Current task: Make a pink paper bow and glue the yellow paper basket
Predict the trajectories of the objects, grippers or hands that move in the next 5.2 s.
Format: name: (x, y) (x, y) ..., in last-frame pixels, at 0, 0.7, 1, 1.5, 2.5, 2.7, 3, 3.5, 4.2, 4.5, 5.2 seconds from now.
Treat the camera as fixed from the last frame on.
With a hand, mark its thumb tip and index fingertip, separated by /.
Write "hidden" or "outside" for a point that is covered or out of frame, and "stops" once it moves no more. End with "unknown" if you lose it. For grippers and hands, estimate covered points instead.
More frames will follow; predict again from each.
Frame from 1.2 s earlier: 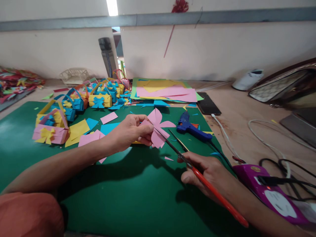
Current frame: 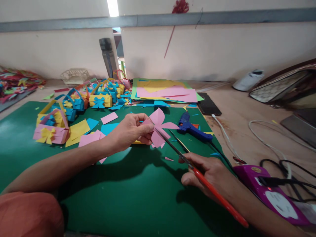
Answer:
pink paper bow cutout: (159, 127) (158, 125) (154, 119) (150, 129) (149, 143) (148, 139) (154, 144) (155, 154) (143, 135) (142, 131) (145, 138)
scissors with red and yellow handles: (196, 171) (193, 171) (194, 172) (169, 147) (182, 150) (184, 148) (181, 152) (183, 152) (193, 155) (190, 168) (189, 176)
left hand: (158, 127)/(151, 129) (157, 126)/(150, 128) (152, 119)/(147, 121) (154, 137)/(147, 134) (154, 149)/(151, 146) (152, 144)/(150, 141) (158, 151)/(156, 148) (156, 149)/(152, 149) (147, 132)/(140, 136) (146, 129)/(138, 131) (150, 139)/(145, 136)
right hand: (178, 175)/(178, 169) (181, 184)/(179, 171) (181, 183)/(176, 166) (164, 141)/(162, 133) (163, 154)/(167, 133) (163, 152)/(169, 131) (161, 159)/(165, 137) (169, 162)/(164, 142) (195, 167)/(178, 141) (186, 163)/(173, 158) (176, 168)/(172, 172)

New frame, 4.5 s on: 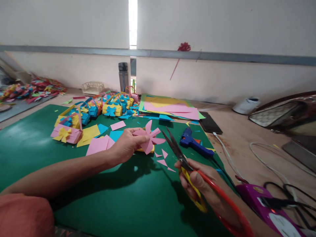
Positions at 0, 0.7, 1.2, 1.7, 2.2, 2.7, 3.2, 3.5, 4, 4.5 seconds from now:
pink paper bow cutout: (150, 138) (151, 144) (152, 146) (152, 147) (152, 147) (153, 148) (153, 148) (154, 148) (148, 135) (153, 147)
scissors with red and yellow handles: (191, 175) (190, 182) (190, 183) (191, 182) (190, 182) (190, 182) (190, 181) (191, 181) (199, 160) (193, 158)
left hand: (154, 137)/(146, 138) (156, 146)/(151, 143) (156, 147)/(151, 147) (157, 148)/(150, 147) (155, 148)/(153, 146) (157, 148)/(152, 146) (157, 148)/(153, 146) (157, 148)/(149, 147) (150, 134)/(141, 140) (153, 146)/(147, 150)
right hand: (187, 168)/(175, 167) (179, 172)/(174, 179) (179, 171)/(174, 179) (179, 174)/(184, 185) (179, 174)/(177, 182) (177, 171)/(179, 183) (177, 173)/(181, 185) (179, 172)/(176, 179) (182, 157)/(184, 153) (183, 157)/(187, 147)

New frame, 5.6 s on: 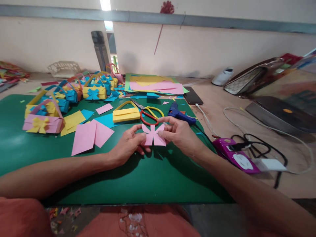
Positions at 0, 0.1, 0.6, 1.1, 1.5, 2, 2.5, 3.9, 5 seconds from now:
pink paper bow cutout: (153, 135) (154, 140) (156, 145) (151, 145) (151, 145) (151, 145) (152, 141) stops
blue glue gun: (179, 115) (179, 115) (179, 115) (177, 115) (178, 111) (192, 114) (203, 112) (176, 136) (173, 137)
left hand: (149, 132)/(148, 127) (141, 127)/(139, 118) (154, 153)/(151, 153) (151, 156)/(146, 156) (154, 168)/(145, 163) (152, 163)/(148, 159) (150, 151)/(149, 152) (152, 159)/(146, 157) (151, 158)/(146, 156)
right hand: (157, 133)/(156, 123) (157, 137)/(156, 126) (160, 138)/(155, 132) (186, 117)/(185, 112) (188, 120)/(183, 108) (181, 124)/(187, 128) (190, 129)/(191, 139) (179, 155)/(172, 143) (177, 155)/(169, 140)

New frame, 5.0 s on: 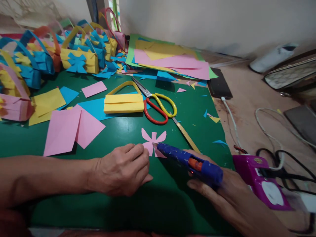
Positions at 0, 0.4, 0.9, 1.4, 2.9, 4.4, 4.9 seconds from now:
pink paper bow cutout: (154, 143) (153, 143) (154, 143) (153, 144) (155, 147) (154, 146) (156, 156)
blue glue gun: (194, 165) (193, 165) (195, 162) (192, 161) (208, 119) (218, 129) (218, 129)
right hand: (188, 175)/(178, 149) (188, 178)/(177, 152) (189, 174)/(181, 167) (189, 178)/(186, 168) (223, 131)/(218, 109) (167, 140)/(164, 136) (174, 150)/(173, 149)

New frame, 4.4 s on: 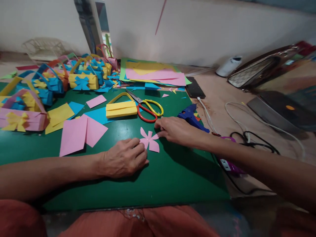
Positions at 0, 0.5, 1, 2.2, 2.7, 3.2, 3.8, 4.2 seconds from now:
pink paper bow cutout: (150, 140) (151, 147) stops
left hand: (150, 161)/(145, 153) (148, 161)/(141, 155) (149, 159)/(141, 155) (148, 158)/(142, 154) stops
right hand: (159, 134)/(156, 131) (165, 141)/(164, 140) (160, 143)/(161, 143) (157, 148)/(156, 149) (156, 148)/(154, 148) (157, 150)/(155, 149) (158, 153)/(156, 152) (159, 152)/(158, 152)

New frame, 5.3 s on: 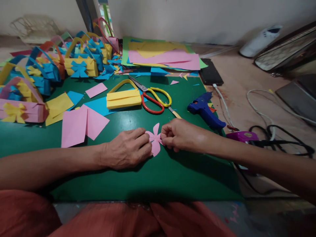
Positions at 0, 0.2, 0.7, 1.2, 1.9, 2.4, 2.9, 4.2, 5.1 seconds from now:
pink paper bow cutout: (155, 140) (155, 140) (155, 139) (155, 139) (155, 139) (155, 140) (155, 140) (153, 130) (153, 134)
left hand: (152, 152)/(147, 148) (152, 152)/(146, 148) (153, 151)/(146, 148) (152, 152)/(146, 148) (152, 152)/(146, 148) (153, 152)/(146, 148) (153, 152)/(147, 148) (154, 152)/(150, 144) (154, 140)/(149, 143)
right hand: (166, 143)/(167, 144) (167, 143)/(167, 144) (165, 142)/(166, 144) (165, 142)/(167, 144) (164, 141)/(166, 145) (162, 141)/(166, 141) (161, 142)/(164, 142) (168, 143)/(166, 140) (163, 140)/(160, 139)

